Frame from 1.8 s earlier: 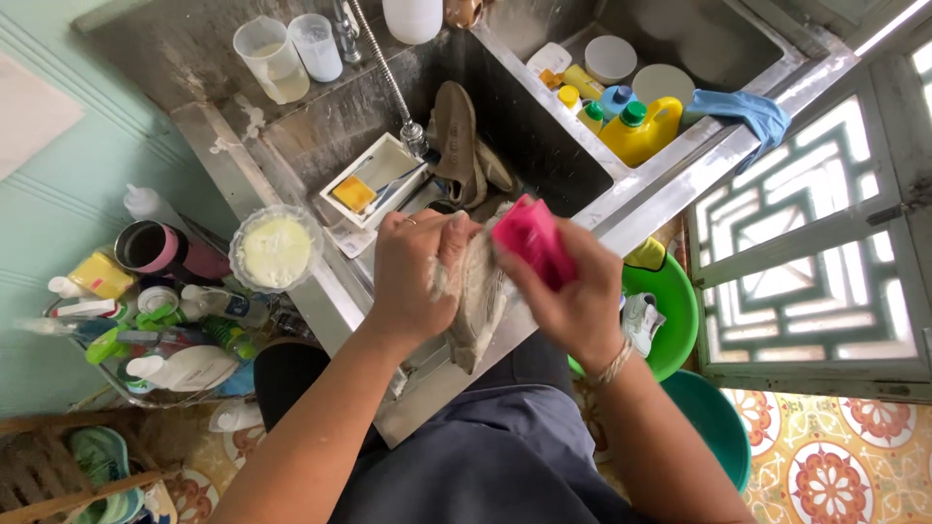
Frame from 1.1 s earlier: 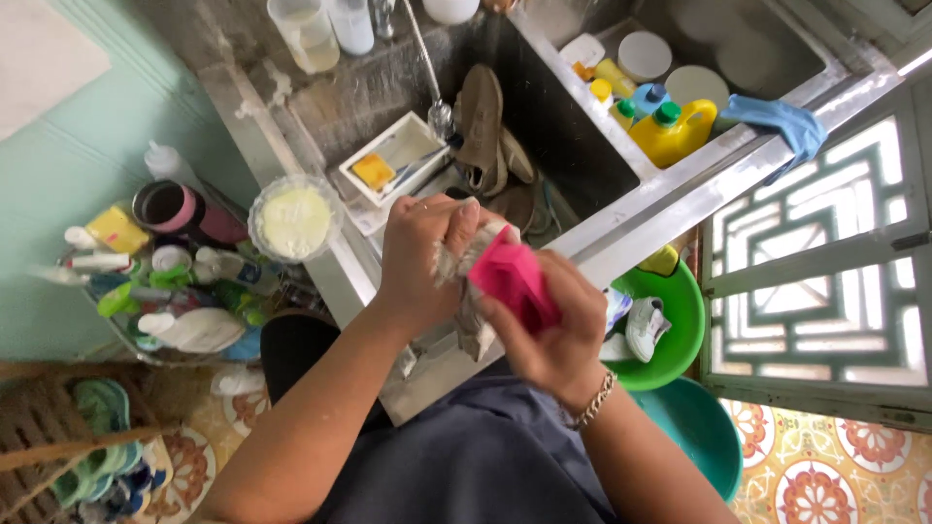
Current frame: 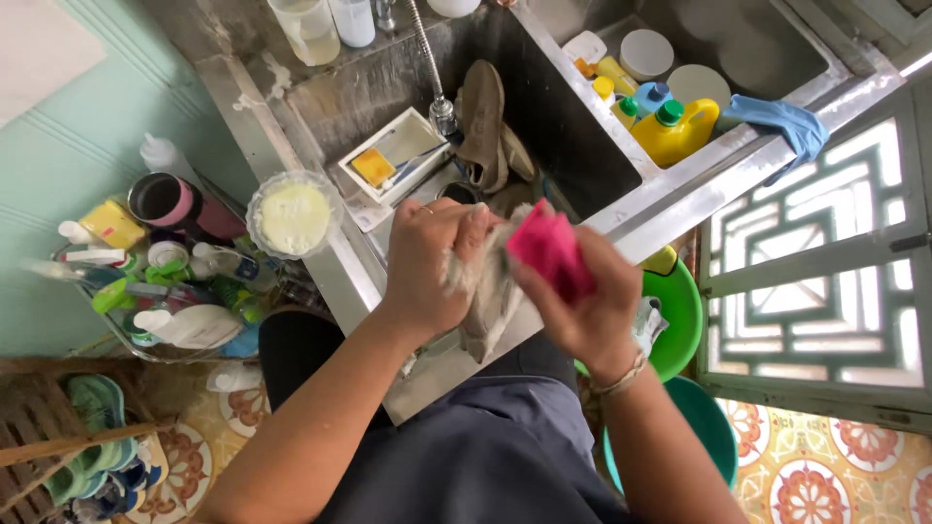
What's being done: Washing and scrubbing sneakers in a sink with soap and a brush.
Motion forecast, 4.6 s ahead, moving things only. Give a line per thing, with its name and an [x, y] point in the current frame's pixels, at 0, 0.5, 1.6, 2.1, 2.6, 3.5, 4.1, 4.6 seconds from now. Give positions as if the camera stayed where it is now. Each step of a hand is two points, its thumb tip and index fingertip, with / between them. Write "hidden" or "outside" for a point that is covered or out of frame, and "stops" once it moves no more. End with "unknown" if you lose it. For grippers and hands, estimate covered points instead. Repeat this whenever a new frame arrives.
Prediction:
soapy beige sneaker: [488, 288] [489, 291] [442, 279] [438, 276] [467, 288] [390, 300] [377, 339] [368, 344]
pink scrub brush: [549, 252] [545, 265] [498, 267] [491, 288] [528, 255] [449, 306] [453, 313] [428, 326]
left hand: [483, 209]/[496, 229] [491, 215]/[505, 236] [409, 216]/[450, 232] [406, 220]/[446, 234] [442, 235]/[467, 249] [369, 293]/[388, 262] [361, 337]/[366, 305] [355, 341]/[361, 304]
right hand: [511, 272]/[534, 246] [516, 280]/[551, 267] [468, 286]/[498, 263] [465, 301]/[489, 266] [489, 275]/[519, 249] [428, 326]/[452, 292] [431, 334]/[450, 307] [408, 349]/[428, 314]

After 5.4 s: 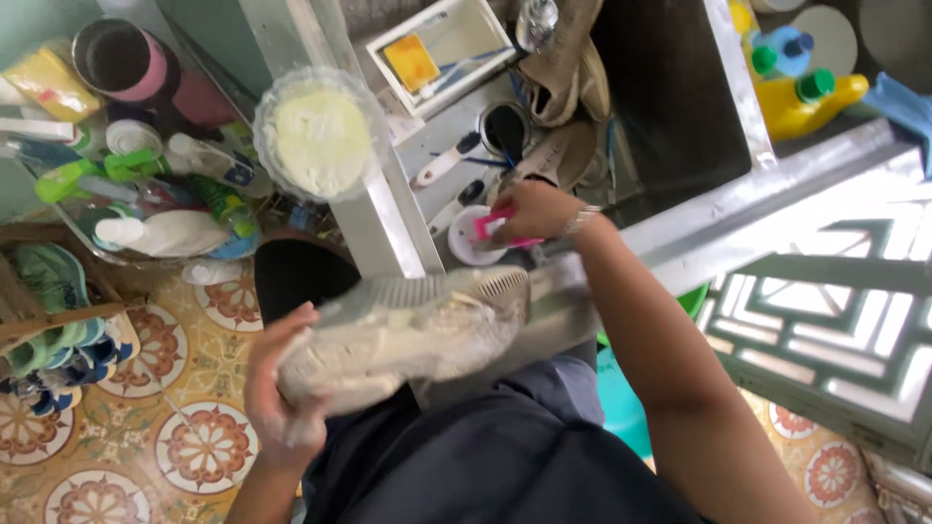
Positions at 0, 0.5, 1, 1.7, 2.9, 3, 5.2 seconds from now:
soapy beige sneaker: [403, 335] [408, 335] [404, 330] [353, 312] [358, 304] [359, 302] [376, 281]
pink scrub brush: [502, 229] [594, 6] outside [571, 38] [548, 47] [548, 45] outside
chrome flexible faucet: [536, 22] [536, 22] [536, 22] [512, 33] [486, 28] [485, 28] [518, 18]
left hand: [331, 380]/[301, 327] [339, 367]/[329, 302] [334, 359]/[322, 295] [281, 348]/[268, 295] [289, 342]/[271, 295] [290, 341]/[267, 294] [334, 356]/[290, 293]
right hand: [494, 239]/[498, 211] [597, 34]/outside outside outside outside/[509, 11] outside/[509, 12] outside

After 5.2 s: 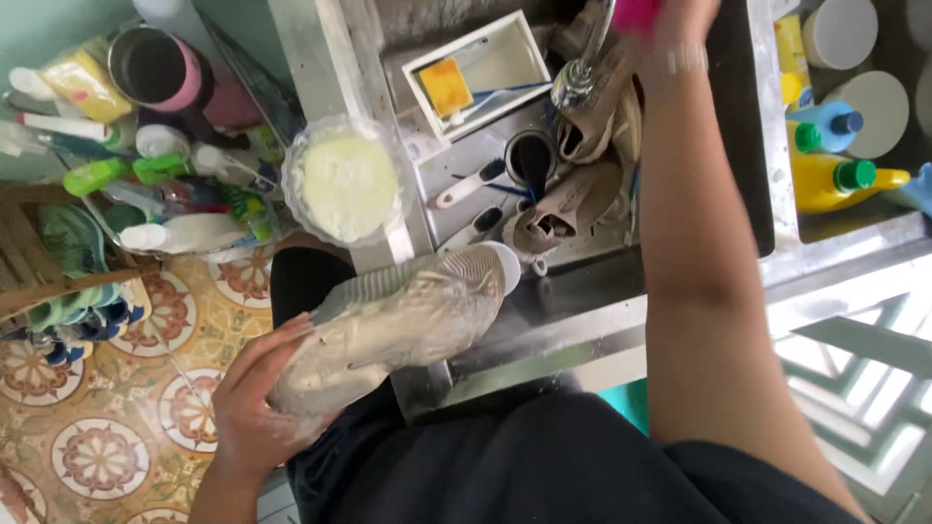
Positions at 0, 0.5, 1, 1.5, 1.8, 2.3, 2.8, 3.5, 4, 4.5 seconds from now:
soapy beige sneaker: [390, 326] [383, 333] [404, 378] [486, 369] [484, 368] [478, 371] [471, 374] [473, 372] [473, 377] [484, 362]
pink scrub brush: [633, 13] [614, 140] [592, 275] [601, 347] [598, 321] [516, 357] [535, 327] [511, 347] [516, 327] [599, 290]
left hand: [340, 395]/[306, 333] [344, 392]/[295, 332] [362, 432]/[345, 386] [432, 428]/[441, 393] stops
right hand: outside [498, 280]/[513, 264] [579, 293]/[595, 256] [576, 356]/[613, 330] [558, 339]/[588, 326] [520, 361]/[535, 341] [533, 343]/[545, 326] [516, 368]/[510, 337] [523, 339]/[538, 316] [554, 314]/[576, 303]

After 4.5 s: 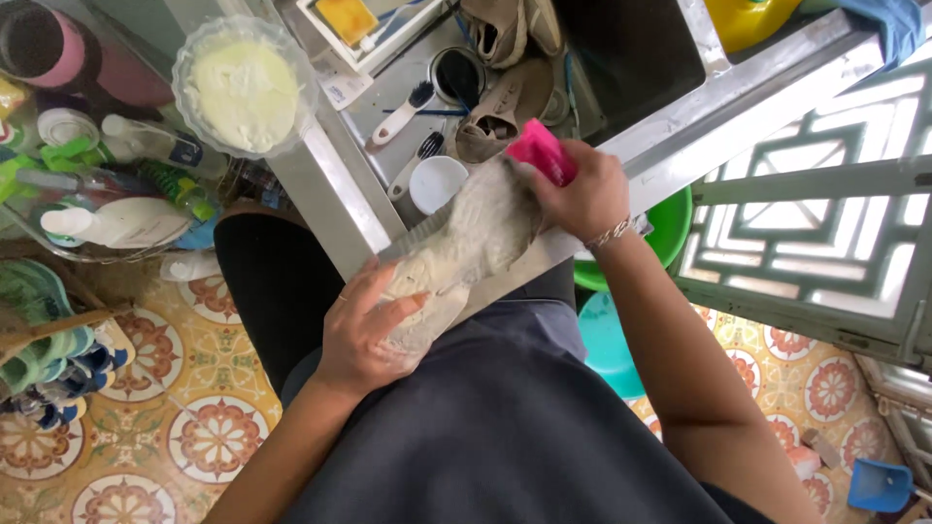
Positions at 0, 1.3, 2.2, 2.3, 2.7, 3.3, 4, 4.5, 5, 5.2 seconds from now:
soapy beige sneaker: [454, 255] [453, 251] [456, 243] [454, 238] [451, 242] [450, 246] [440, 252] [445, 245] [471, 207] [478, 166]
pink scrub brush: [540, 154] [530, 195] [528, 228] [507, 256] [534, 206] [516, 192] [483, 191] [513, 148] [590, 128] [605, 92]
left hand: [422, 335]/[421, 298] [423, 327]/[420, 292] [425, 323]/[414, 284] [423, 324]/[414, 286] [423, 322]/[415, 285] [424, 321]/[416, 285] [426, 320]/[419, 282] [426, 319]/[415, 282] [439, 302]/[421, 276] [451, 303]/[423, 263]
right hand: [507, 192]/[525, 177] [520, 207]/[535, 202] [517, 233]/[537, 231] [502, 254]/[523, 244] [503, 233]/[526, 228] [494, 222]/[506, 212] [485, 219]/[487, 198] [485, 196]/[496, 167] [564, 130]/[576, 109] [556, 129]/[572, 62]

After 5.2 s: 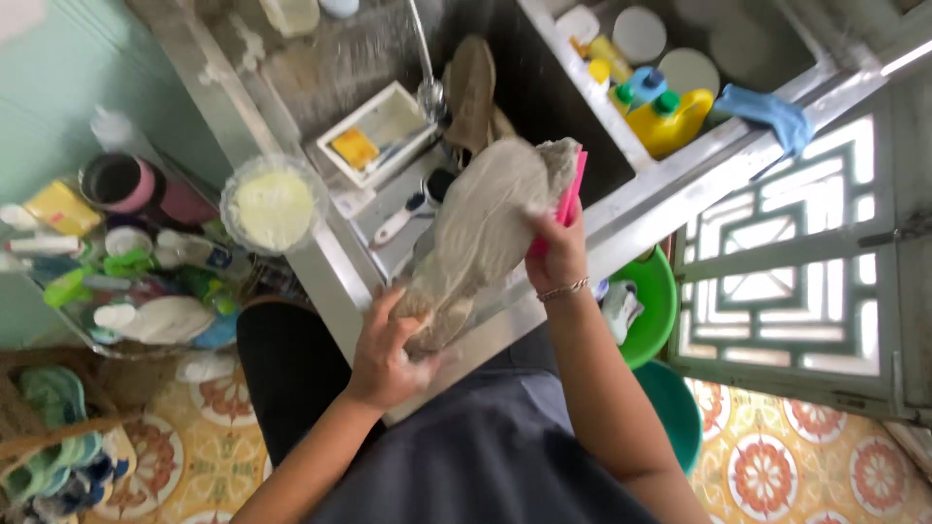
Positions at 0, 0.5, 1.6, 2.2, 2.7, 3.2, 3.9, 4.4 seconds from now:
soapy beige sneaker: [469, 245] [459, 261] [477, 280] [488, 262] [481, 269] [457, 290] [458, 253] [468, 259]
pink scrub brush: [562, 189] [567, 199] [513, 253] [519, 231] [535, 226] [486, 266] [494, 282] [530, 223]
left hand: [451, 358]/[425, 320] [495, 264]/[471, 184] [540, 277]/[528, 237] [525, 280]/[520, 249] [512, 285]/[510, 246] [497, 292]/[493, 255] [530, 303]/[502, 220] [481, 265]/[477, 185]
right hand: [526, 216]/[537, 170] [545, 237]/[563, 164] [514, 233]/[538, 204] [505, 227]/[520, 196] [514, 230]/[531, 203] [496, 234]/[499, 213] [492, 261]/[522, 223] [488, 239]/[526, 200]

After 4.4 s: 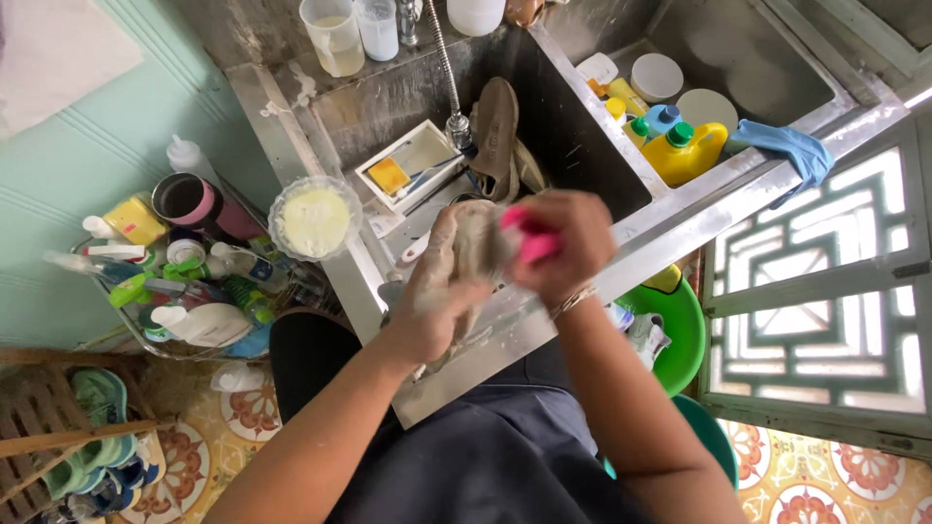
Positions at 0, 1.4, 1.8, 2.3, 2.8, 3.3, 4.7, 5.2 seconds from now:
soapy beige sneaker: [469, 269] [446, 274] [448, 282] [446, 275] [445, 270] [444, 277] [423, 269] [425, 264]
pink scrub brush: [524, 237] [473, 291] [499, 263] [476, 298] [462, 299] [498, 260] [471, 287] [441, 324]
left hand: [479, 273]/[477, 206] [423, 212]/[463, 211] [424, 215]/[463, 210] [425, 216]/[461, 215] [428, 222]/[463, 213] [417, 218]/[454, 216] [401, 225]/[414, 207] [394, 218]/[407, 203]
right hand: [487, 252]/[521, 218] [461, 281]/[480, 251] [468, 268]/[486, 247] [475, 271]/[480, 258] [451, 290]/[472, 257] [469, 266]/[486, 247] [459, 265]/[478, 254] [444, 283]/[462, 270]

